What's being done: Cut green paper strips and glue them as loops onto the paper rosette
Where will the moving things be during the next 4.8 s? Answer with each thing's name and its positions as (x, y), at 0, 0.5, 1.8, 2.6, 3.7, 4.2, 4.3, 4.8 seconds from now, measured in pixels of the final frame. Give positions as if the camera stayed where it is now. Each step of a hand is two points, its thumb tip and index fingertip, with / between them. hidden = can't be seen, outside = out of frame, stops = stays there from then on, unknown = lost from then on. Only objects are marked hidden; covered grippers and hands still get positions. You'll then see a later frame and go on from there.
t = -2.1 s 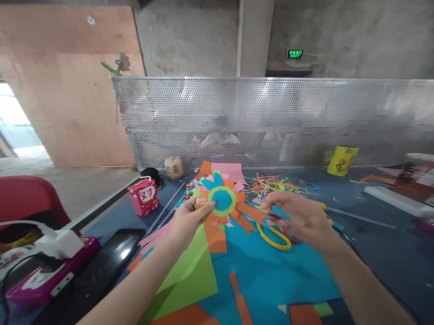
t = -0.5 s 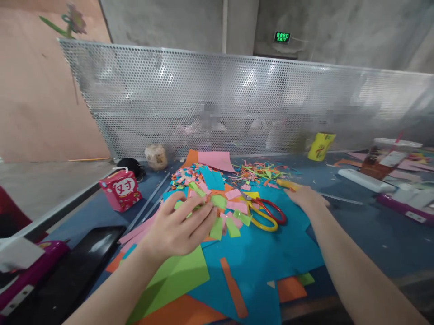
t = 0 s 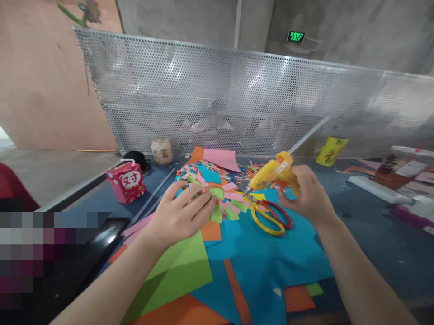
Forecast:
multicolored paper rosette: (216, 196) (215, 196) (216, 195) (219, 198) (230, 202) (229, 205) stops
yellow hot glue gun: (275, 172) (270, 176) (274, 176) (268, 178) hidden (311, 195) stops
left hand: (210, 201)/(216, 203) (208, 200)/(214, 201) (208, 200)/(215, 201) (214, 204)/(217, 205) (213, 208)/(222, 205) stops
right hand: (279, 189)/(284, 174) (279, 190)/(280, 178) (283, 189)/(283, 178) (281, 188)/(280, 178) (276, 197)/(277, 195) (268, 218)/(269, 219) (267, 219)/(267, 219) (264, 223)/(261, 220)

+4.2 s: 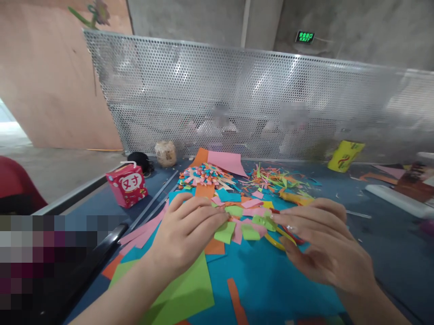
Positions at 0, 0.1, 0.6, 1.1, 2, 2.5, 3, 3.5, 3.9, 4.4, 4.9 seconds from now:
multicolored paper rosette: (235, 218) (236, 218) (237, 219) (239, 222) (239, 216) (246, 227) (243, 225) stops
left hand: (217, 222)/(228, 217) (217, 222)/(229, 219) (218, 222)/(229, 219) (221, 225)/(231, 221) (229, 226)/(230, 223) (237, 231)/(234, 226) (236, 227)/(228, 223) (233, 225)/(223, 222) (234, 227)/(225, 222) (236, 229)/(226, 222) (235, 224)/(225, 220)
right hand: (282, 236)/(284, 240) (280, 237)/(282, 239) (276, 241)/(273, 240) (275, 238)/(269, 238) (277, 222)/(280, 206) (269, 200)/(268, 184) (257, 189)/(254, 184) (253, 182)/(252, 180) (249, 184)/(249, 179) (252, 188)/(252, 181) (250, 187)/(250, 175)

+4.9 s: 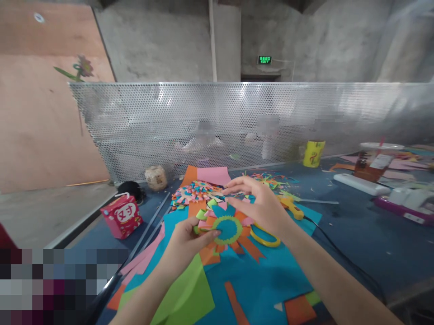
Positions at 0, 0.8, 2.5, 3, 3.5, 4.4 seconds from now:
multicolored paper rosette: (227, 228) (224, 225) (202, 203) stops
left hand: (221, 230)/(214, 230) (219, 229)/(217, 225) (196, 210)/(195, 207) stops

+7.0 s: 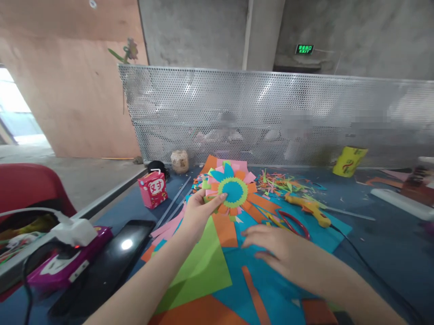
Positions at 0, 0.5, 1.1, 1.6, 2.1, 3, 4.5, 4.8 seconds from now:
right hand: (262, 251)/(243, 250) (256, 258)/(232, 239) (252, 258)/(228, 237) (277, 266)/(254, 248) (266, 268)/(240, 250) (283, 281)/(265, 263) (320, 319)/(293, 300) (323, 309)/(309, 307)

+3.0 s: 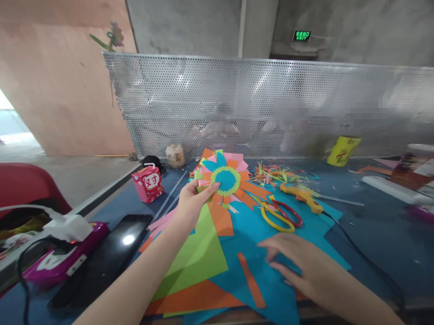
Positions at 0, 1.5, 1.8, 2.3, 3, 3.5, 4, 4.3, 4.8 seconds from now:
right hand: (276, 264)/(259, 249) (308, 295)/(285, 280) (312, 286)/(299, 286) (319, 278)/(312, 284) (301, 268)/(284, 261) (319, 288)/(295, 279) (335, 300)/(329, 312) (313, 283)/(296, 265) (249, 164)/(242, 155)

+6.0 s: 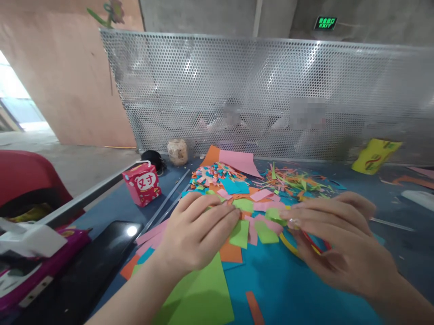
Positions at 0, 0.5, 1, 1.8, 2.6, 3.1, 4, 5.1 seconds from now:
multicolored paper rosette: (244, 215) (245, 216) (245, 218) (246, 218) (245, 213) (246, 211) (249, 209) (266, 245)
left hand: (230, 220)/(242, 217) (232, 222)/(242, 218) (234, 222)/(241, 217) (234, 221)/(239, 217) (229, 218)/(238, 214) (229, 220)/(240, 213) (240, 223)/(240, 218) (259, 244)/(253, 239)
right hand: (295, 236)/(288, 232) (290, 226)/(279, 223) (289, 225)/(278, 223) (291, 232)/(281, 232) (298, 220)/(285, 218) (289, 220)/(291, 207) (296, 211)/(294, 191) (292, 203)/(291, 192)

